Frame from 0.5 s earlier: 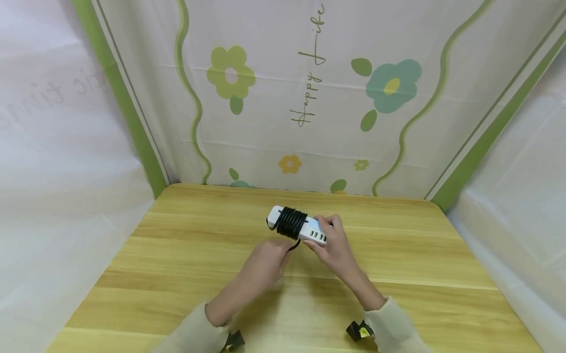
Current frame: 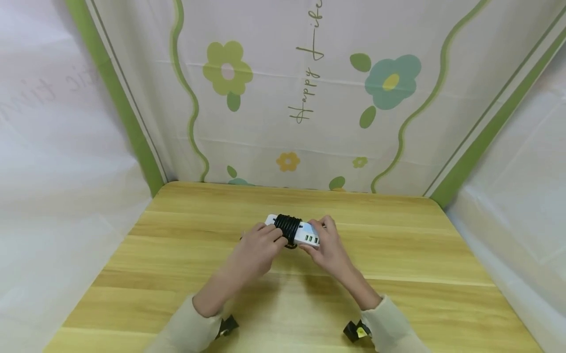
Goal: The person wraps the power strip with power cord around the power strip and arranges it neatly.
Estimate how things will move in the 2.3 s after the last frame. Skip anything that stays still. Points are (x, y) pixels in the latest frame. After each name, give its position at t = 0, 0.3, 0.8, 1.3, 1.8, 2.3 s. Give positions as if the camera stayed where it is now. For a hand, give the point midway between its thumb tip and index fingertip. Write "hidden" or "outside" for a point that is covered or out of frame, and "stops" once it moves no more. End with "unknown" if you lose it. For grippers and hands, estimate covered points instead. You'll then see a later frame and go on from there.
white power strip with black cord: (292, 230) (286, 238) (280, 246) (280, 244) (286, 243) (287, 247)
left hand: (278, 246) (280, 237) (288, 229) (294, 232) (295, 226) (281, 220)
right hand: (302, 237) (297, 243) (291, 249) (291, 248) (296, 245) (297, 250)

